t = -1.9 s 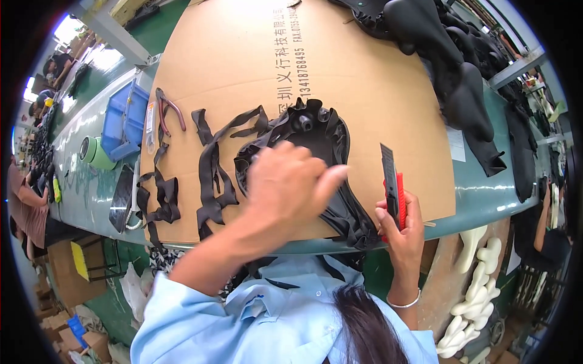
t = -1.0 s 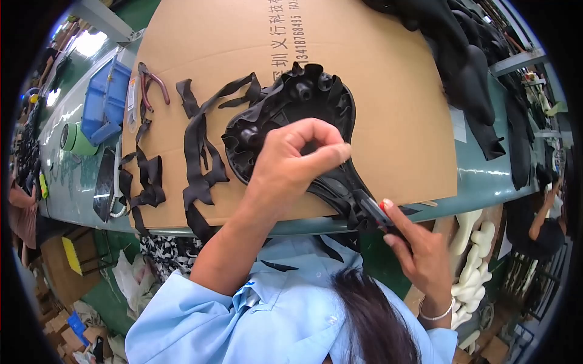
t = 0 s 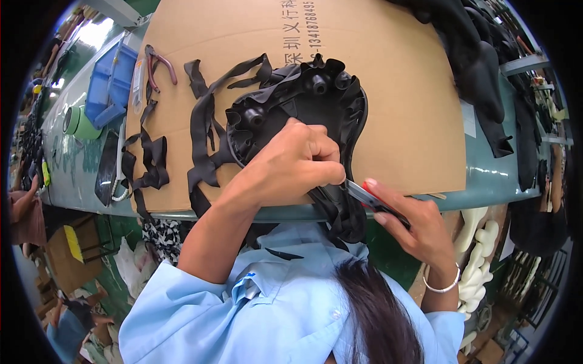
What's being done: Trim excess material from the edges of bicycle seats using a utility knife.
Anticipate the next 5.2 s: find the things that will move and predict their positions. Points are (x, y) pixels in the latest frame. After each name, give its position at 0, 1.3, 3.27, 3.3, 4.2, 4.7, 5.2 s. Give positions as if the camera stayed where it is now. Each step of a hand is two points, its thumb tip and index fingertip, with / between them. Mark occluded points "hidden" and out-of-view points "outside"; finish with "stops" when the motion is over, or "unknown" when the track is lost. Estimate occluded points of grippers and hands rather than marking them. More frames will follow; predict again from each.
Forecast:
red utility knife: (376, 202) (409, 178) (394, 178) (394, 178) (408, 163) (371, 107) (371, 158)
black bicycle seat: (305, 127) (311, 118) (330, 117) (330, 116) (329, 107) (265, 128) (273, 130)
left hand: (332, 177)/(315, 177) (314, 162)/(316, 153) (388, 105)/(382, 105) (389, 104)/(383, 105) (345, 57)/(338, 50) (317, 127)/(300, 131) (298, 122)/(299, 137)
right hand: (382, 219)/(374, 182) (381, 205)/(418, 165) (403, 173)/(393, 147) (403, 173)/(394, 148) (387, 174)/(389, 155) (365, 129)/(369, 104) (388, 185)/(365, 141)

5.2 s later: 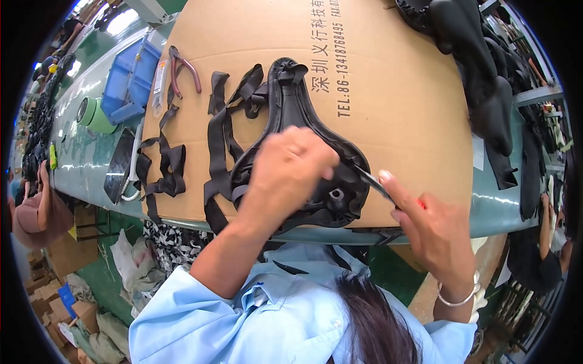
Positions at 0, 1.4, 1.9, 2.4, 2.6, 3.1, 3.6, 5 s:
red utility knife: (387, 191) (375, 184) (357, 221) (381, 176) (398, 208) (386, 237) (410, 125) (409, 120)
black bicycle seat: (299, 155) (290, 143) (290, 130) (316, 226) (324, 231) (336, 218) (346, 152) (351, 141)
long black trim strip: hidden (333, 140) (311, 57) (308, 125) (279, 52) (133, 95) (228, 78) (228, 78)
left hand: (324, 150)/(322, 164) (317, 130)/(320, 114) (308, 42)/(302, 50) (280, 76)/(309, 132) (255, 14)/(284, 57) (79, 77)/(126, 60) (370, 139)/(363, 121) (331, 113)/(320, 103)
right hand: (400, 217)/(384, 175) (378, 201)/(380, 160) (351, 238)/(369, 199) (404, 197)/(383, 159) (411, 231)/(397, 188) (385, 269)/(405, 233) (373, 145)/(409, 109) (389, 130)/(403, 120)

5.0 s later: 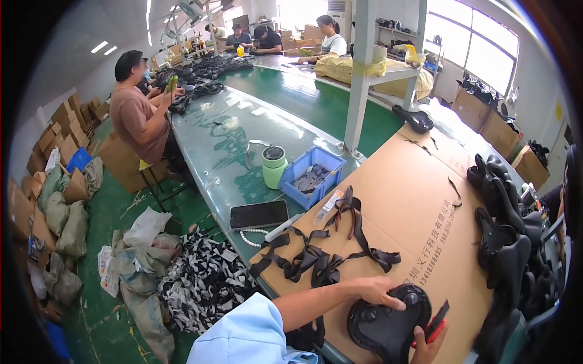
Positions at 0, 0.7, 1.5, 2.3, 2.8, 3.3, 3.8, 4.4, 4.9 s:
red utility knife: (435, 325) (433, 351) outside (422, 360) outside (403, 358) outside outside outside
black bicycle seat: (390, 323) (356, 103) (356, 103) hidden hidden hidden hidden hidden hidden
black bicycle seat: (510, 264) (510, 264) (524, 269) (439, 314) (431, 318) (424, 314) (435, 317) (414, 323) (410, 321)
left hand: (400, 301)/(397, 292) (480, 279)/(483, 258) (503, 299)/(517, 293) (385, 335)/(410, 329) (408, 336)/(402, 331) (403, 335)/(399, 333) (416, 316)/(411, 315) (384, 342)/(386, 337) (389, 337)/(387, 335)
right hand: (421, 326)/(432, 324) outside outside (416, 358)/(421, 354) outside/(425, 361) outside/(415, 350) outside outside outside

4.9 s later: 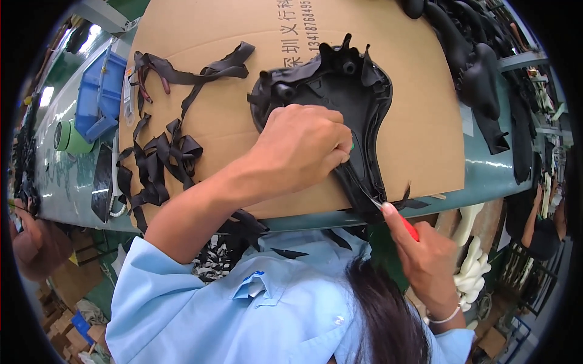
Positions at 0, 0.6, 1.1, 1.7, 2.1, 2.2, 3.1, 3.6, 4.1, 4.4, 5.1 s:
red utility knife: (401, 221) (441, 169) (374, 198) (389, 120) (394, 131) (384, 135) (373, 131) (386, 169) (382, 201) (385, 125) (378, 133)
black bicycle seat: (330, 123) (344, 129) (325, 117) (317, 119) (277, 117) (281, 116) (289, 141) (301, 134) (311, 124) (298, 111) (309, 91)
long black trim strip: hidden hidden hidden hidden hidden hidden hidden (346, 157) (325, 152) (350, 89) (345, 73)
short black trim scrap: hidden hidden (380, 113) (330, 110) (323, 112) (328, 110) (228, 104) (228, 104) (228, 104) (228, 104) hidden
left hand: (339, 152)/(332, 151) (363, 146)/(356, 145) (391, 106)/(383, 108) (311, 101)/(308, 90) (323, 120)/(314, 116) (325, 118)/(317, 117) (309, 140)/(295, 130) (344, 163)/(337, 171) (323, 142)/(321, 157) (375, 64)/(359, 79) (366, 27)/(364, 43)
right hand: (409, 240)/(389, 204) (441, 184)/(420, 165) (381, 197)/(375, 161) (369, 122)/(376, 110) (390, 143)/(397, 106) (392, 151)/(391, 98) (369, 151)/(386, 108) (398, 190)/(389, 149) (380, 217)/(393, 178) (383, 145)/(383, 104) (372, 146)/(384, 106)

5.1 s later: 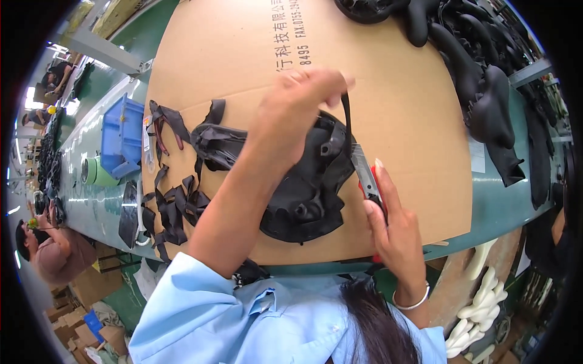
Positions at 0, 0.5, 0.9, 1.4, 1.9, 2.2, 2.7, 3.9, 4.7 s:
red utility knife: (370, 191) (377, 208) (363, 219) (392, 192) (385, 239) (394, 266) (403, 176) (431, 211) (369, 183)
black bicycle seat: (287, 173) (288, 174) (273, 158) (297, 199) (292, 265) (310, 262) (305, 233) (409, 5) (409, 5)
black bicycle seat: (367, 8) (367, 8) (367, 8) (367, 8) (367, 8) (367, 8) (367, 8) (330, 140) (303, 183)
long black trim strip: (347, 118) (335, 173) (339, 136) (292, 133) (278, 123) (174, 144) (228, 133) stops
left hand: (349, 85)/(347, 106) (321, 163)/(327, 143) (334, 120)/(327, 117) (271, 123)/(280, 126) (233, 75)/(246, 113) (110, 142)/(144, 160) (307, 202)/(301, 174) (332, 111)/(355, 102) (338, 188)/(325, 189)
right hand: (364, 204)/(377, 162) (377, 216)/(375, 178) (358, 222)/(362, 187) (394, 211)/(393, 173) (396, 261)/(385, 221) (375, 288)/(394, 252) (369, 209)/(400, 163) (418, 208)/(432, 196) (357, 208)/(378, 173)

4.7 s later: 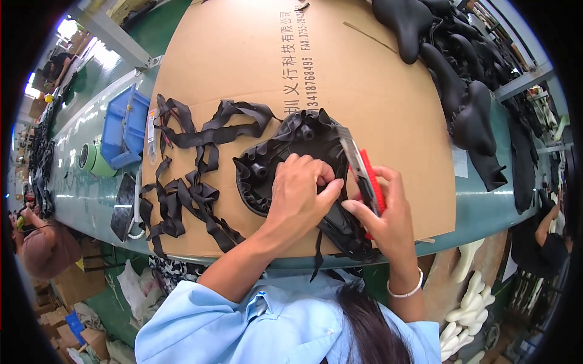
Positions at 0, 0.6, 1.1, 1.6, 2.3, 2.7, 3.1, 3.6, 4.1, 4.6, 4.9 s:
red utility knife: (364, 180) (369, 212) (370, 268) (367, 262) (417, 240) (354, 257) (372, 270) (362, 149) (368, 218) (363, 227) (363, 169)
black bicycle seat: (308, 175) (299, 181) (308, 182) (308, 190) (314, 191) (324, 188) (322, 194) (304, 194) (303, 193) (285, 198) (270, 181)
left hand: (336, 185)/(324, 185) (331, 197)/(321, 198) (318, 166)/(318, 160) (316, 218)/(314, 209) (337, 209)/(331, 206) (362, 194)/(355, 191) (360, 140)/(355, 133) (302, 186)/(284, 189) (343, 211)/(336, 213) (317, 206)/(317, 213) (340, 134)/(337, 131)
right hand: (353, 202)/(372, 171) (375, 226)/(369, 192) (369, 290)/(379, 254) (366, 276)/(372, 253) (404, 259)/(415, 225) (355, 258)/(358, 228) (368, 281)/(357, 253) (357, 167)/(360, 147) (382, 243)/(384, 208) (369, 250)/(370, 217) (366, 191)/(359, 155)

